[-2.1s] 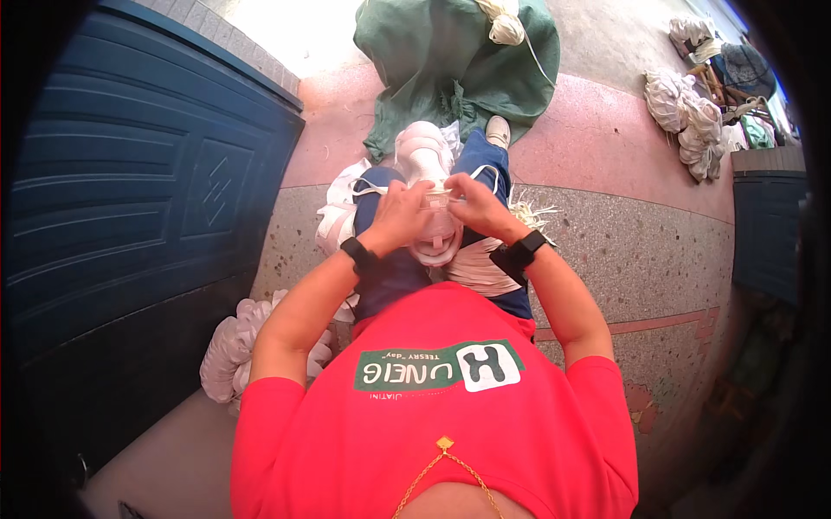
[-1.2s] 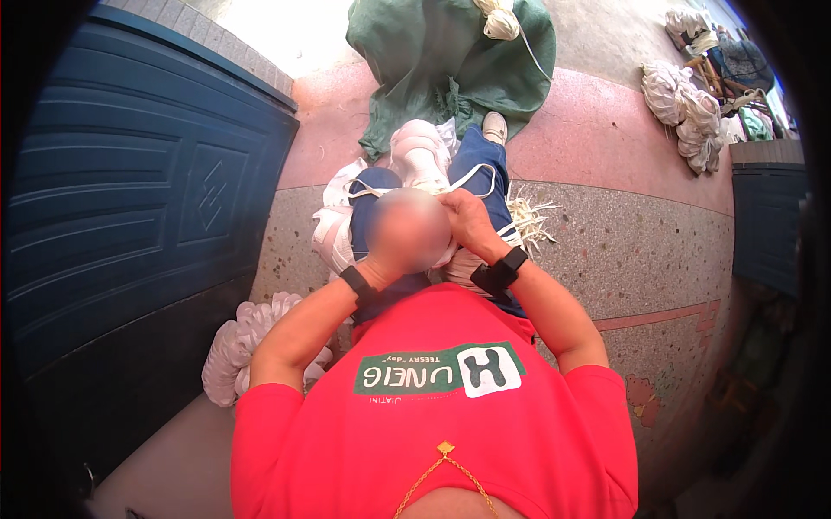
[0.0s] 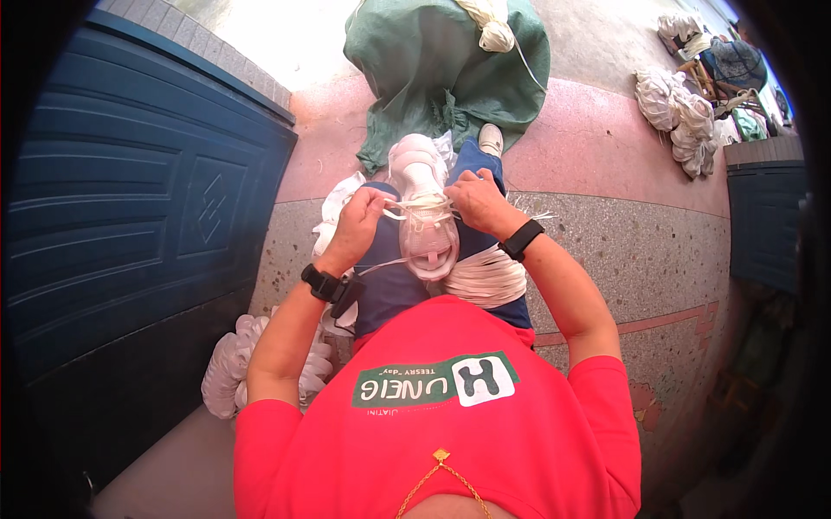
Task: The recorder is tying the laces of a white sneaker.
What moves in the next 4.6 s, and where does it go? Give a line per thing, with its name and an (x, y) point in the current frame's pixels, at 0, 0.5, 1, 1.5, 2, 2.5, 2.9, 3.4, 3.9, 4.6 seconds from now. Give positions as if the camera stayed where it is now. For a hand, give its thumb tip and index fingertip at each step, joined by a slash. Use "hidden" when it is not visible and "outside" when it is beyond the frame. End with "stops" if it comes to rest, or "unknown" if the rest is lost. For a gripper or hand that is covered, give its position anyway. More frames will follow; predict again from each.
left hand: (381, 199)/(386, 205) (239, 198)/(241, 182) (192, 190)/(195, 185) (406, 207)/(401, 209) (393, 193)/(389, 203) (379, 202)/(383, 208) (409, 217)/(409, 217) (441, 217)/(434, 217) (406, 200)/(408, 197) (266, 201)/(275, 200)
right hand: (458, 205)/(455, 204) (461, 195)/(458, 188) (450, 215)/(450, 201) (472, 240)/(470, 238) (626, 239)/(626, 232) (502, 206)/(500, 204) (445, 218)/(433, 208) (446, 208)/(445, 195) (435, 219)/(429, 209) (459, 222)/(466, 235)

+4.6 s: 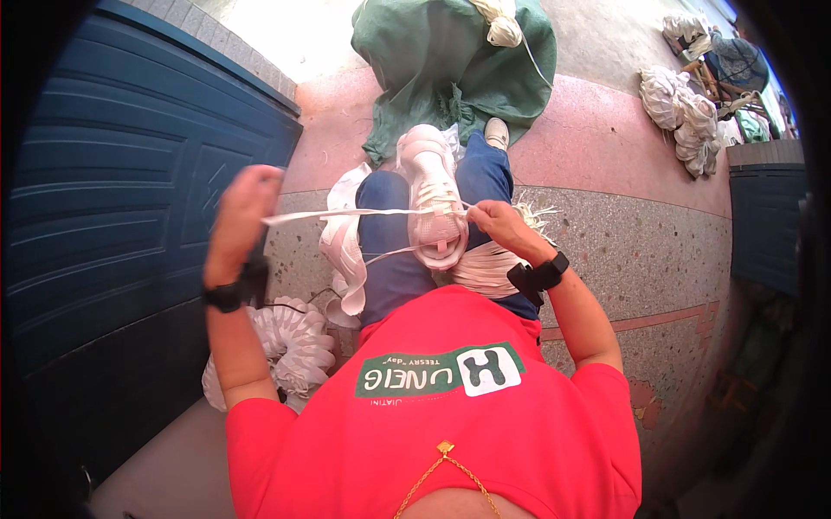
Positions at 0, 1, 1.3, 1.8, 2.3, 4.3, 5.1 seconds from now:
white shoelace: (432, 206) (436, 204) (436, 199) (431, 200) (447, 197) (435, 205) (429, 202)
left hand: (277, 184)/(286, 183) (406, 220)/(405, 219) (416, 220)/(406, 225) (426, 221)/(419, 219) (446, 220)/(441, 213) (399, 215)/(397, 215) (393, 208)/(389, 206)
right hand: (469, 212)/(476, 225) (470, 212)/(470, 211) (468, 216)/(470, 214) (460, 220)/(464, 218) (458, 221)/(456, 214) (447, 240)/(449, 232) (509, 160)/(524, 184)

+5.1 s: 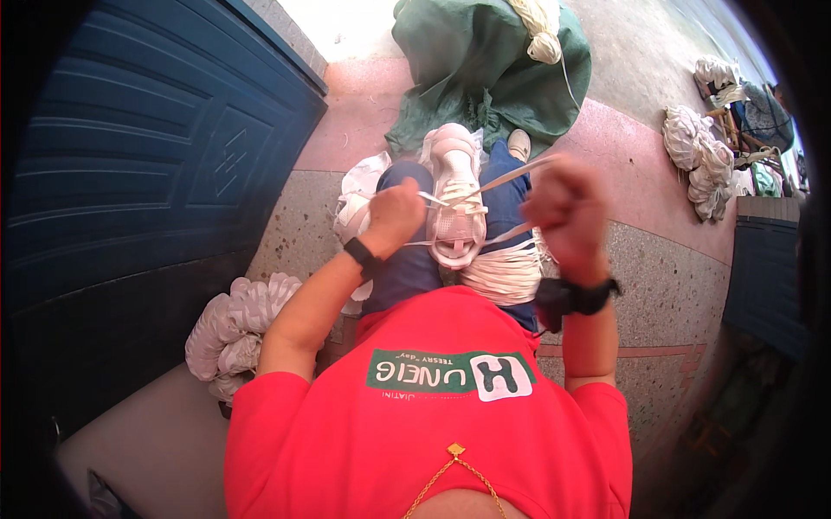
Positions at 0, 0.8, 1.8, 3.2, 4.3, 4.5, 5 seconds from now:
white sneaker upper: (456, 214) (456, 214) (458, 219) (458, 214) (428, 212) stops
white shoelace: (461, 199) (494, 191) (459, 205) (461, 199) (448, 206) stops
white sneaker upper: hidden hidden hidden hidden (345, 235) (337, 232) (334, 216)
left hand: (418, 199)/(414, 197) (468, 191)/(473, 197) (426, 219)/(420, 224) (449, 224)/(446, 221) (354, 282)/(348, 270) (326, 273)/(328, 274) (329, 240)/(331, 241)
right hand: (554, 170)/(564, 196) (617, 128)/(604, 146) (486, 224)/(487, 223) (478, 221)/(479, 221) (381, 279)/(382, 265) (350, 294)/(348, 270) (340, 265)/(351, 250)

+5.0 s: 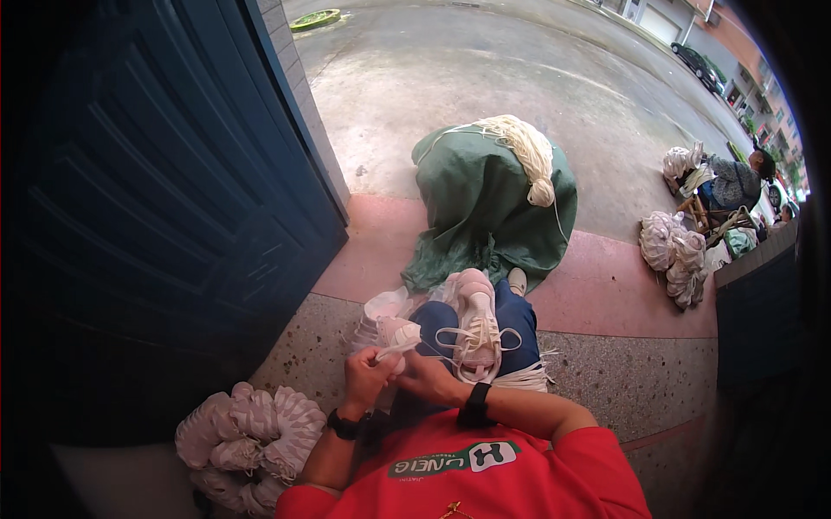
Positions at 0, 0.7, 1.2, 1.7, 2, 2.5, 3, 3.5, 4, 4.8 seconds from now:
white sneaker upper: (396, 337) (415, 356) (501, 348) (493, 341) (483, 352) (486, 352) (483, 349) (483, 347) (475, 348) (483, 349)
left hand: (395, 356)/(394, 358) (330, 341)/(331, 354) (459, 352)/(454, 353) (464, 394)/(469, 374) (479, 408)/(483, 390) (489, 407)/(491, 390) (484, 396)/(484, 385) (488, 392)/(485, 382) (467, 356)/(458, 351) (502, 355)/(500, 353)
right hand: (397, 379)/(405, 368) (440, 358)/(430, 354) (527, 323)/(507, 320) (518, 323)/(496, 324) (510, 329)/(502, 328) (522, 343)/(503, 328) (523, 359)/(499, 372) (520, 354)/(517, 348) (494, 360)/(498, 347) (546, 368)/(541, 364)

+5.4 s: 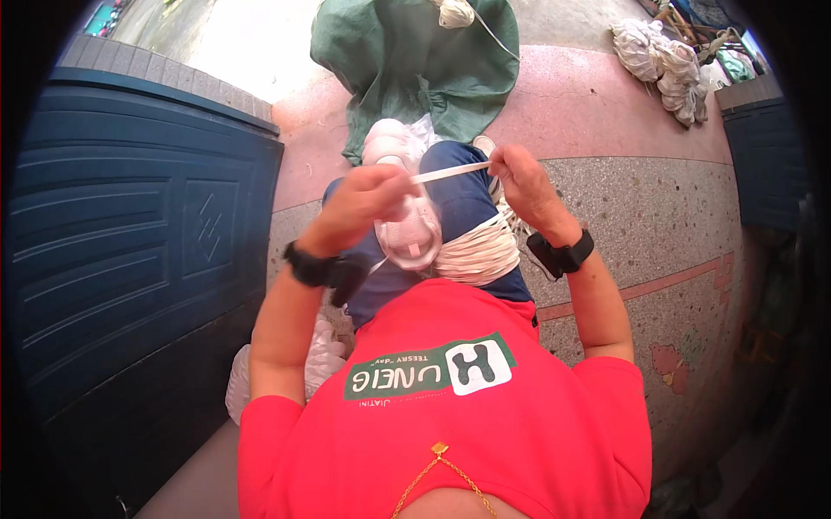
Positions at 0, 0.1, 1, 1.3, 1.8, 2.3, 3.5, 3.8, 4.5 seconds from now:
white shoelace: (448, 171) (420, 177) (464, 206) (413, 203) (384, 190) (401, 185) (388, 173) (388, 164) (396, 171)
left hand: (403, 180)/(410, 199) (352, 183)/(361, 199) (397, 210)/(405, 209) (396, 209)/(396, 210) (369, 201)/(370, 198) (395, 191)/(388, 190) (386, 191)/(382, 176) (383, 191)/(389, 170) (386, 195)/(388, 169)
right hand: (496, 167)/(497, 166) (491, 172)/(492, 173) (531, 160)/(521, 134) (402, 212)/(402, 222) (402, 197)/(405, 204) (412, 182)/(412, 183) (395, 189)/(389, 175) (393, 185)/(391, 170) (397, 191)/(396, 166)

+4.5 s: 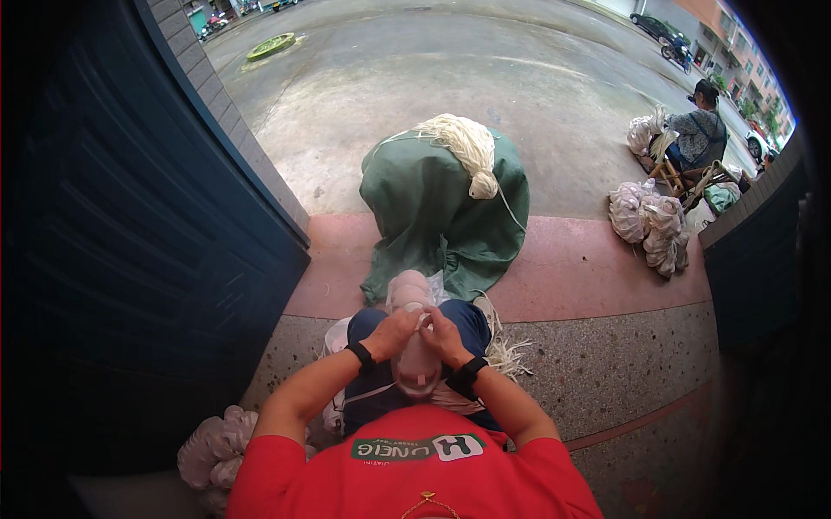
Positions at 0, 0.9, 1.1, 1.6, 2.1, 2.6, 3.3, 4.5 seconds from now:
left hand: (413, 330)/(419, 311) (136, 318)/(136, 314) (112, 301)/(113, 297) (386, 319)/(386, 320) (430, 323)/(432, 327) (418, 321)/(419, 324) (406, 328)/(402, 330) (406, 340)/(405, 331)
right hand: (420, 330)/(423, 310) (642, 290)/(640, 287) (678, 280)/(679, 278) (475, 324)/(471, 321) (443, 330)/(445, 331) (440, 329)/(443, 328) (440, 332)/(438, 329) (418, 335)/(422, 337)

